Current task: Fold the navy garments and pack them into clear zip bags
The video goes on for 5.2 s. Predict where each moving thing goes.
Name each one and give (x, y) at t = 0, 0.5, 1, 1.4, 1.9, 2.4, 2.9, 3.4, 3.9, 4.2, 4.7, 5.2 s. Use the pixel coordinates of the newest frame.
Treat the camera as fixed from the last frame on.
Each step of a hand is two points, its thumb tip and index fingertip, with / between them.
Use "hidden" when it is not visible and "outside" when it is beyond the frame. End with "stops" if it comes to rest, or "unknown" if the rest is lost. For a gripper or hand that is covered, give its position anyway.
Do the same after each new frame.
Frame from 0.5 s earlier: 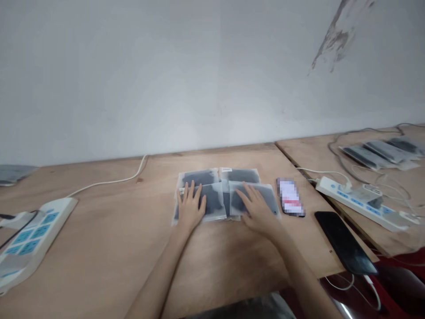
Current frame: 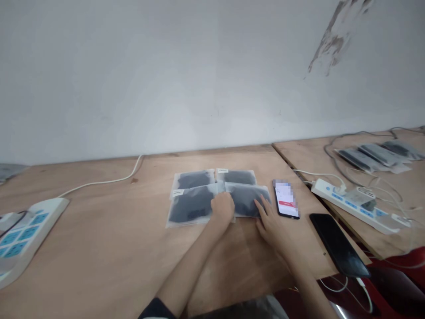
navy garment in clear zip bag: (193, 205) (193, 205) (197, 204) stops
left hand: (228, 197)/(228, 201) (222, 199)/(219, 201) (199, 176)/(193, 173) (191, 186)/(179, 179) (193, 189)/(184, 181) (192, 188)/(184, 180) (193, 190)/(184, 183) (198, 192)/(190, 181) (207, 196)/(207, 187) (212, 190)/(213, 187) (213, 184)/(214, 187) (182, 183)/(178, 180)
right hand: (260, 217)/(255, 199) (263, 223)/(250, 203) (255, 182)/(253, 176) (244, 186)/(246, 175) (242, 185)/(246, 174) (244, 184)/(242, 178) (231, 198)/(234, 185) (230, 194)/(232, 181) (228, 194)/(229, 181) (229, 193)/(229, 181) (226, 192)/(226, 180) (242, 181)/(247, 172)

